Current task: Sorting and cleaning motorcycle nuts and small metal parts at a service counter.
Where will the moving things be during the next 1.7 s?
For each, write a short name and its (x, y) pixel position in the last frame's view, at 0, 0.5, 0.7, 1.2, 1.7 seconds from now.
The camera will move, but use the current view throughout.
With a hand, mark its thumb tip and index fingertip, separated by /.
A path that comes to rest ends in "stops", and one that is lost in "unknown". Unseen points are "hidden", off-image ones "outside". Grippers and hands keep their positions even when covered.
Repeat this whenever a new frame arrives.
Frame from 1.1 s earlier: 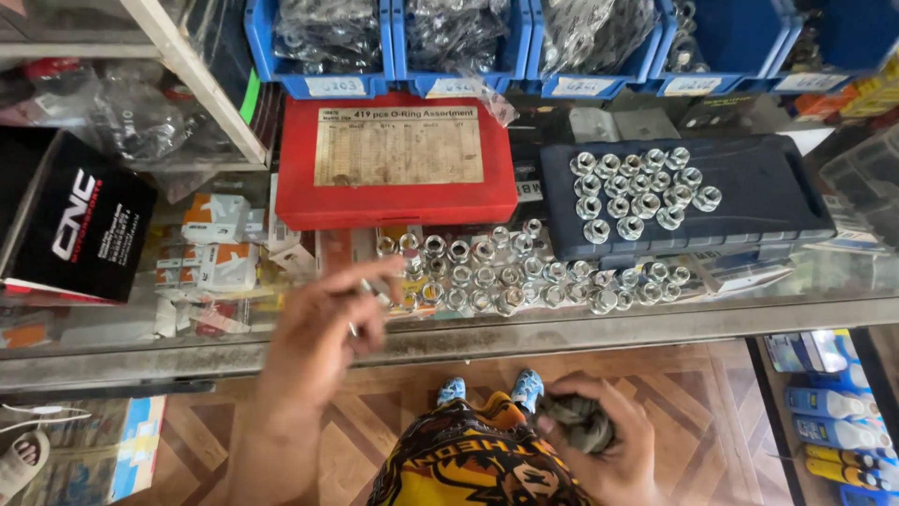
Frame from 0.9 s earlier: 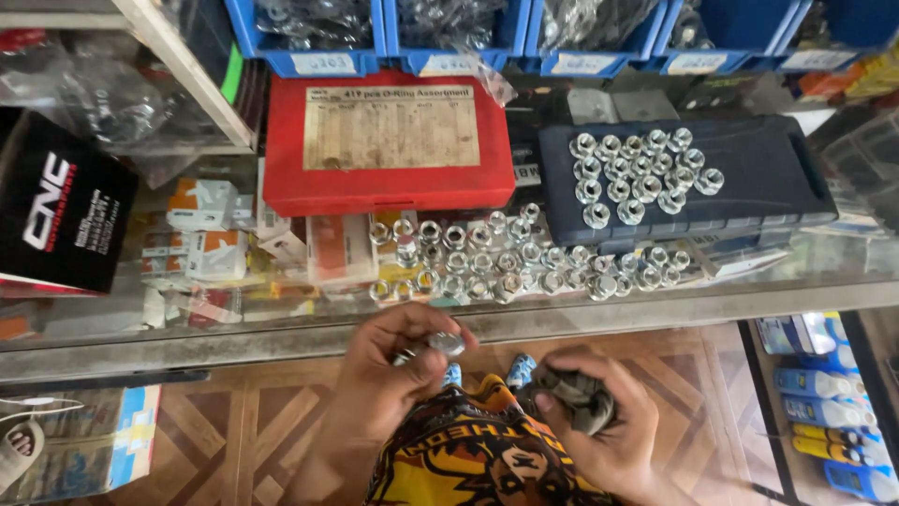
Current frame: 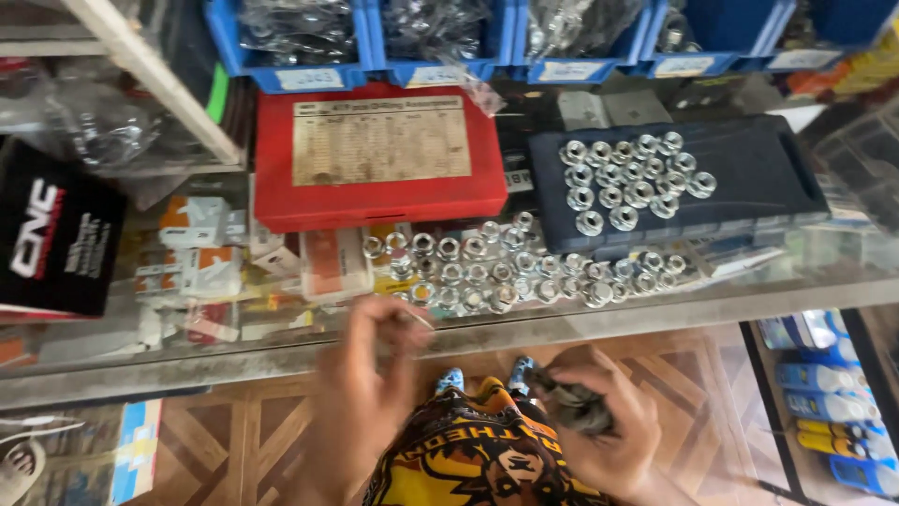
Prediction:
dark gray cleaning rag: (573, 405) (551, 419) (553, 414) (545, 418) (565, 402)
silver flange nut: (412, 323) hidden hidden hidden (380, 269)
left hand: (416, 326)/(410, 312) (370, 250)/(342, 268) (364, 257)/(349, 268) (376, 248)/(359, 258) (414, 333)/(419, 311)
right hand: (552, 392)/(564, 369) (528, 411)/(532, 389) (529, 409)/(531, 385) (519, 413)/(524, 392) (578, 412)/(563, 371)

